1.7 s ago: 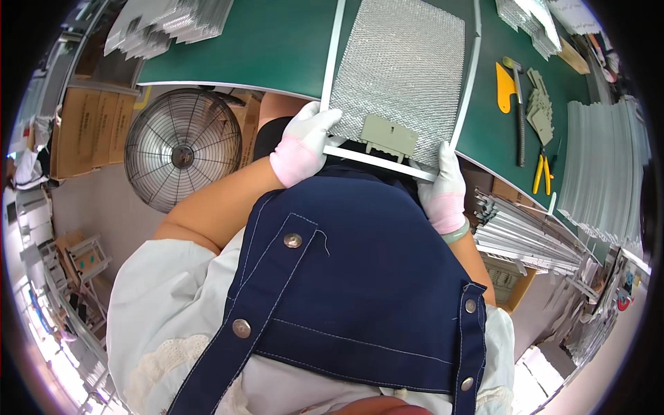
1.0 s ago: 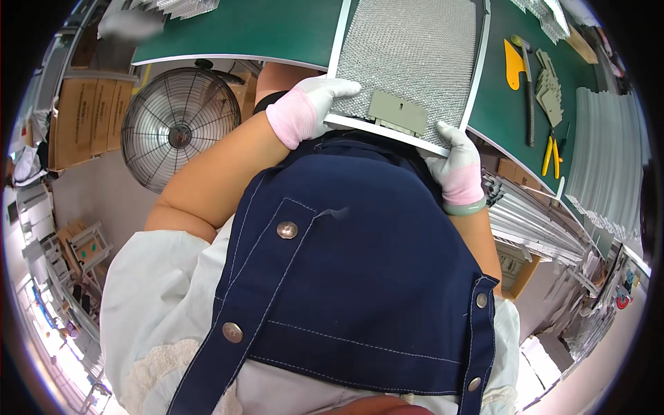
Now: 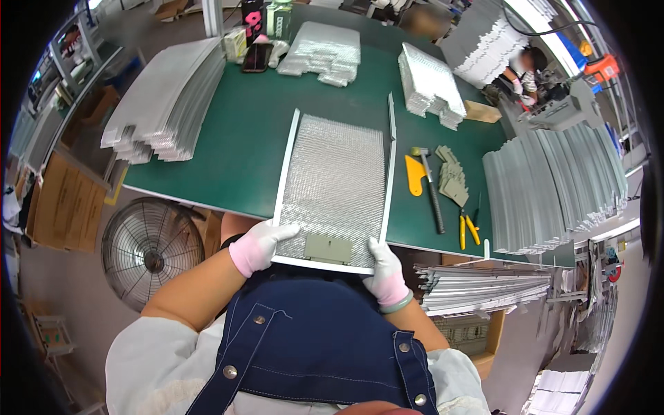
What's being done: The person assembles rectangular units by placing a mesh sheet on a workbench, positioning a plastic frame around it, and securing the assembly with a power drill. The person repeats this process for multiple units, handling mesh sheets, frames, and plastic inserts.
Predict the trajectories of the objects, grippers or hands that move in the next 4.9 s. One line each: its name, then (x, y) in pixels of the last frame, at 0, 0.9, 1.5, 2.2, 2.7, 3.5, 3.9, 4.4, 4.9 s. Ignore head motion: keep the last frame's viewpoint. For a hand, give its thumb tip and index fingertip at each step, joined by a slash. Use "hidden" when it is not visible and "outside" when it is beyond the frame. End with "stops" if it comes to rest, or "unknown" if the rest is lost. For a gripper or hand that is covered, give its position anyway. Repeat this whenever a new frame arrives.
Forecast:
metal-framed mesh filter panel: (335, 189) (328, 200) (323, 197) (325, 197) (332, 179) (340, 163) (355, 166) (355, 235) (331, 251)
left hand: (298, 228)/(309, 225) (289, 217)/(295, 219) (290, 225)/(299, 223) (295, 172)/(304, 170) (299, 148)/(303, 145) (296, 104)/(308, 98) (301, 134)/(316, 125) (297, 257)/(318, 230) (385, 224)/(373, 204)
right hand: (372, 239)/(364, 232) (378, 233)/(366, 233) (377, 234)/(367, 232) (358, 252)/(347, 244) (369, 238)/(364, 230) (394, 220)/(389, 200) (426, 206)/(418, 183) (419, 231)/(422, 233) (395, 219)/(415, 219)

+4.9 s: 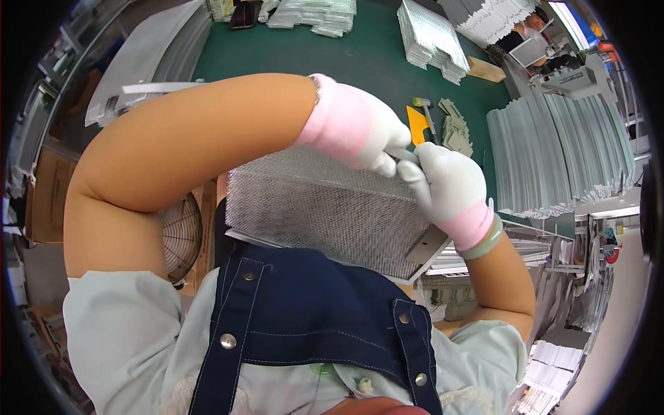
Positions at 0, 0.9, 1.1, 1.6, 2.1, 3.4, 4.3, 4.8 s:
metal-framed mesh filter panel: (330, 202) (316, 196) (315, 194) (316, 194) (314, 196) (295, 202) (300, 196) (300, 196)
left hand: (389, 172)/(375, 151) (343, 140)/(329, 127) (326, 131)/(311, 121) (317, 130)/(300, 123) (325, 135)/(312, 128) (285, 142)/(263, 133) (265, 101)/(244, 90) (266, 132)/(261, 140)
right hand: (399, 167)/(421, 168) (378, 149)/(399, 152) (386, 147)/(396, 152) (395, 149)/(414, 154) (343, 137)/(354, 136) (297, 127)/(314, 137) (308, 125)/(325, 137) (322, 130)/(335, 142)

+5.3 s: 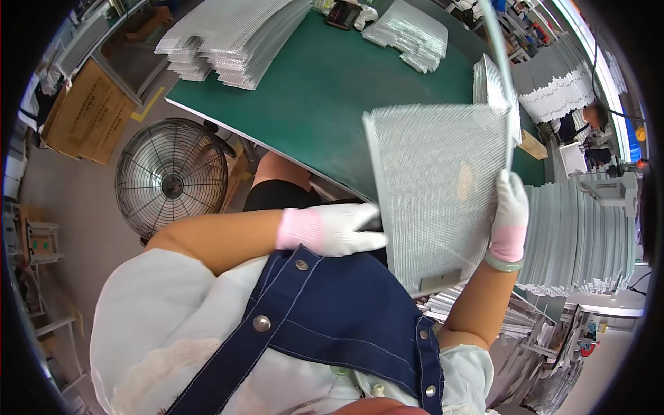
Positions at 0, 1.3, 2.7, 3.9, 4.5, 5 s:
metal-framed mesh filter panel: (438, 192) (334, 212) (463, 117) (394, 252) (455, 125) (462, 115)
left hand: (388, 243)/(391, 216) (378, 165)/(362, 154) (456, 68)/(469, 70) (366, 160)/(369, 156) (369, 149)/(373, 136) (484, 59)/(480, 53)
right hand: (506, 168)/(493, 178) (418, 180)/(423, 178) (499, 155)/(505, 133) (423, 197)/(419, 183) (420, 187)/(423, 175) (463, 165)/(470, 142)

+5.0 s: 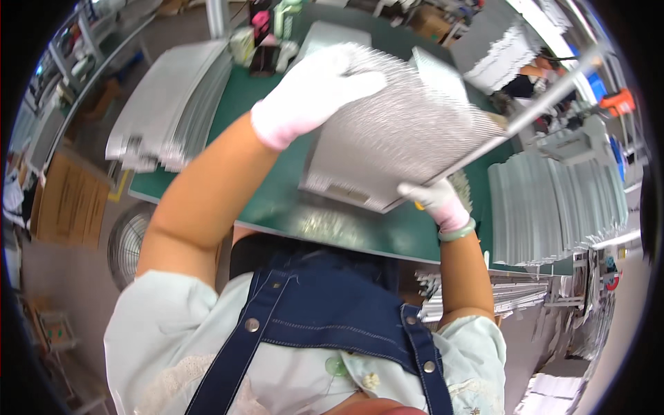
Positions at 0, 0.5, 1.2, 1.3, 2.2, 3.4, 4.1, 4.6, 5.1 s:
metal-framed mesh filter panel: (386, 140) (395, 137) (382, 212) (378, 217) (374, 217) (371, 220) (378, 227) (375, 231) (383, 241)
left hand: (381, 84)/(381, 73) (371, 78)/(367, 75) (387, 157)/(395, 145) (385, 161)/(391, 149) (374, 153)/(366, 128) (364, 163)/(356, 136) (379, 175)/(375, 145) (362, 193)/(360, 168) (391, 196)/(386, 181)
right hand: (406, 184)/(410, 156) (466, 114)/(510, 94) (447, 177)/(443, 151) (440, 180)/(435, 155) (429, 183)/(424, 161) (426, 186)/(421, 165) (435, 199)/(430, 179) (427, 213)/(422, 188) (410, 190)/(411, 174)

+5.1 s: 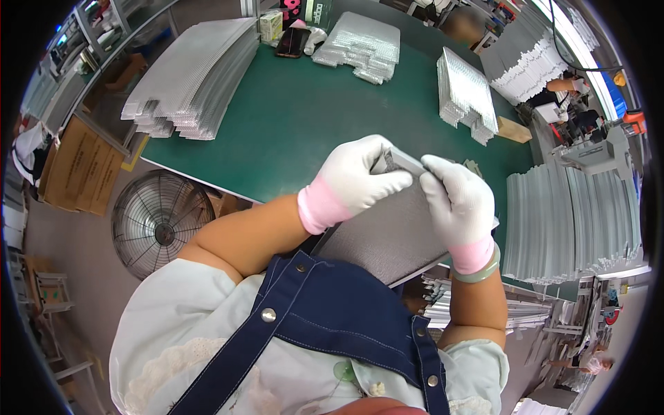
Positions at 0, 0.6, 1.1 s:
left hand: (405, 180)/(402, 165) (394, 201)/(404, 165) (383, 215)/(383, 166)
right hand: (426, 175)/(429, 158) (421, 194)/(425, 173) (429, 195)/(436, 172)

